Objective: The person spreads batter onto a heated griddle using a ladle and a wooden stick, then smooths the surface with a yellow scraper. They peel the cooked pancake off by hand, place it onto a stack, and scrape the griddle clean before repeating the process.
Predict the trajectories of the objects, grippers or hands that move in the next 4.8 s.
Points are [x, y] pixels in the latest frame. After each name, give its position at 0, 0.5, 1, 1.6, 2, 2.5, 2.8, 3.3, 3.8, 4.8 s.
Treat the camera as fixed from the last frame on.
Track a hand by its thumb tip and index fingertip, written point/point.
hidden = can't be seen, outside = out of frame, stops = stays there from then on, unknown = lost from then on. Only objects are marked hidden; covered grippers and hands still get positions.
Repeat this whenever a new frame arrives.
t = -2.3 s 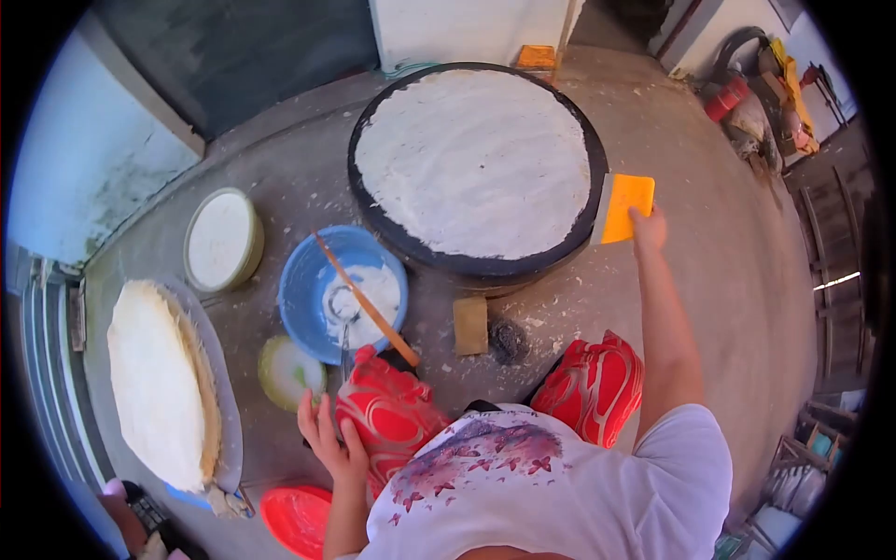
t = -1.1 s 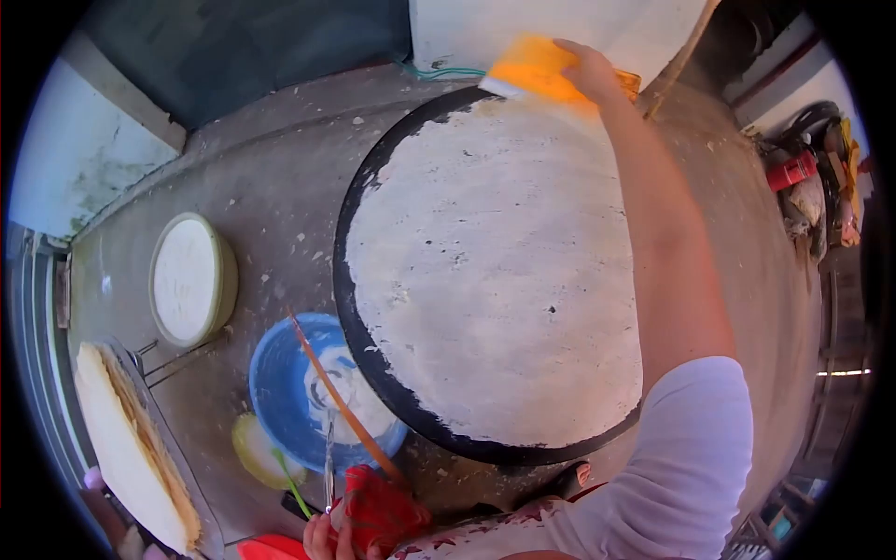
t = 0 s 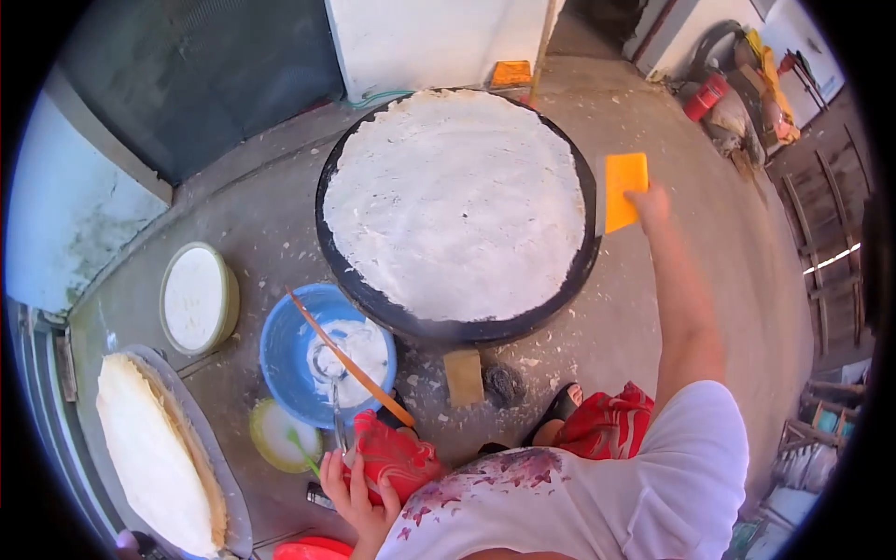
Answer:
yellow scraper with metal blade: [622, 192] [518, 361] [445, 368] [299, 226] [321, 151] [464, 417] [468, 407] [477, 406] [477, 355] [635, 225]
large thin pancake: [455, 204] [455, 204] [455, 204] [455, 204] [455, 204] [455, 204] [458, 188] [490, 162] [481, 162] [467, 193]
left hand: [384, 482]/[358, 459] [384, 499]/[363, 479] [371, 509]/[347, 489] [360, 510]/[335, 489] [342, 494]/[318, 469] [400, 322]/[406, 291] [423, 271]/[428, 262] [450, 221]/[458, 209] [432, 203]/[432, 198] [408, 293]/[421, 275]
right hand: [625, 193]/[634, 184] [526, 367]/[541, 350] [490, 380]/[470, 370] [317, 237]/[318, 232] [332, 167]/[347, 153] [489, 425]/[483, 409] [499, 418]/[495, 407] [509, 417]/[505, 408] [521, 371]/[513, 355] [644, 249]/[649, 237]

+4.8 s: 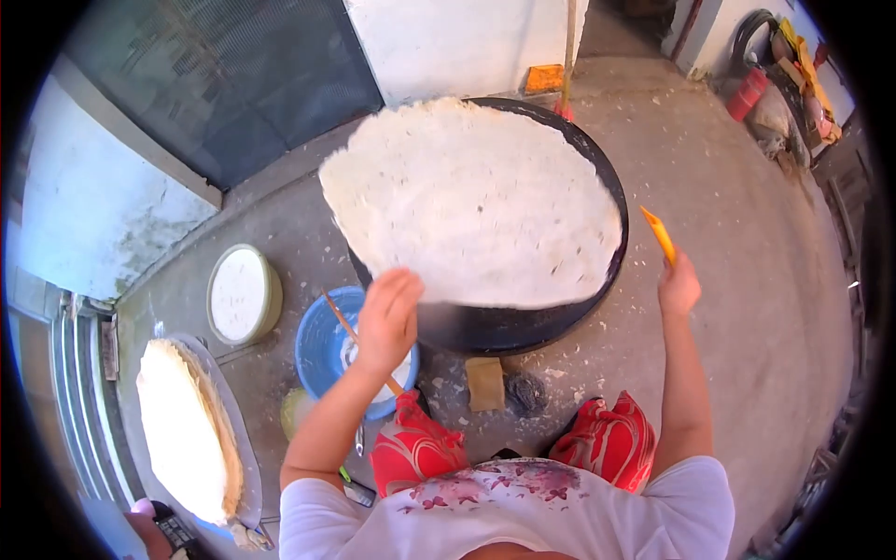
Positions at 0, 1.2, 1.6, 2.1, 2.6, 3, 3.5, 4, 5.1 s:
yellow scraper with metal blade: [659, 235] [338, 256] [139, 281] [219, 481] [305, 389] [262, 367] [174, 427] [189, 441] [189, 441]
large thin pancake: [469, 206] [205, 300] [175, 323] [163, 441] [188, 431] stops
long wooden stick: [350, 329] [350, 329] [350, 329] [350, 329] [350, 329] [350, 329] [350, 329] [350, 329] [355, 349]
left hand: [407, 299]/[417, 284] [90, 397]/[89, 397] [69, 378]/[66, 369] [183, 529]/[172, 521] [213, 518]/[210, 513] [239, 517]/[216, 502] [183, 458]/[186, 456] [187, 476]/[183, 478] [286, 501]/[277, 490]
right hand: [668, 261]/[675, 248] [281, 189]/[294, 103] [69, 265]/[68, 247] [180, 466]/[168, 464] [254, 364]/[241, 340] [247, 371]/[255, 374] [229, 441]/[236, 428] [408, 383]/[407, 380] [403, 391]/[403, 378]

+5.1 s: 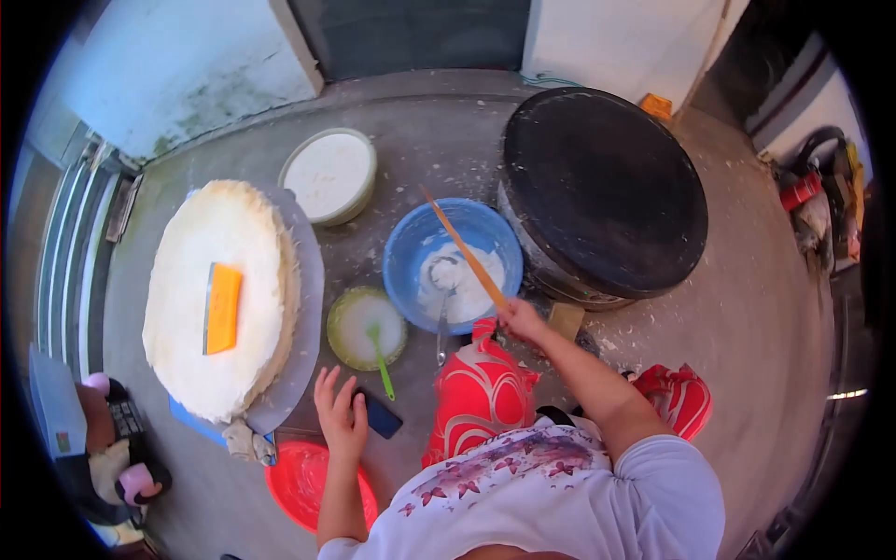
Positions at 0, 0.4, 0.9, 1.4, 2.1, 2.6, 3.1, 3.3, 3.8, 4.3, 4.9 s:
long wooden stick: [469, 256] [550, 238] [545, 294] [435, 317] [402, 316] [560, 323] [603, 339] [607, 338] [592, 314] [586, 314] [581, 314]
metal ladle: [444, 308] [444, 308] [444, 308] [444, 308] [444, 308] [444, 311] [431, 299] [426, 294] [468, 295] [436, 297] [428, 304]
green plastic spoon: [381, 360] [381, 360] [381, 360] [373, 342] [373, 344] [387, 344] stops
left hand: [359, 398]/[355, 381] [401, 386]/[399, 371] [439, 326]/[450, 330] [390, 370]/[370, 357] [381, 373]/[386, 379] [427, 326]/[441, 332] [429, 301]/[439, 304] [427, 310]/[427, 311] [448, 318]/[444, 322] [436, 324]/[431, 329] [425, 327]/[419, 333]
right hand: [501, 311]/[501, 300] [581, 294]/[579, 268] [594, 348]/[587, 323] [502, 317]/[488, 307] [464, 313]/[453, 305] [592, 363]/[597, 356] [614, 382]/[615, 373] [618, 379]/[618, 372] [621, 370]/[625, 364] stops

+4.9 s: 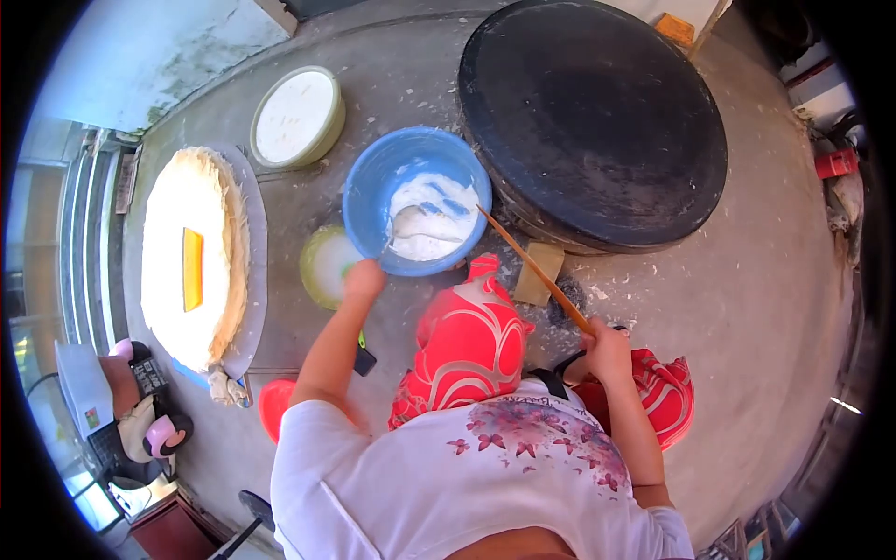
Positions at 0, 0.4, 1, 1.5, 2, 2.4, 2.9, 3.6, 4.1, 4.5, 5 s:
long wooden stick: [536, 270] [534, 267] [512, 263] [529, 253] [521, 245] [550, 222] [608, 159] [562, 113] [547, 116] [532, 77] [555, 75]
metal ladle: [391, 242] [433, 260] [357, 265] [425, 261] [369, 267] [355, 185] [474, 59] [491, 72] [490, 19] [457, 85] [411, 205]
left hand: [383, 268]/[379, 274] [422, 267]/[433, 277] [343, 288]/[364, 295] [417, 262]/[429, 268] [361, 292]/[377, 296] [339, 225]/[371, 229] [471, 94]/[485, 93] [494, 128]/[492, 112] [476, 47]/[504, 39] [429, 137]/[461, 123] [398, 239]/[417, 228]
right hand: [587, 339]/[591, 334] [592, 335]/[592, 329] [582, 331]/[583, 327] [586, 323]/[586, 320] [585, 321]/[583, 320] [607, 331]/[608, 314] [653, 263]/[659, 230] [612, 187]/[607, 158] [619, 188]/[605, 155] [597, 148]/[587, 120] [592, 140]/[589, 114]

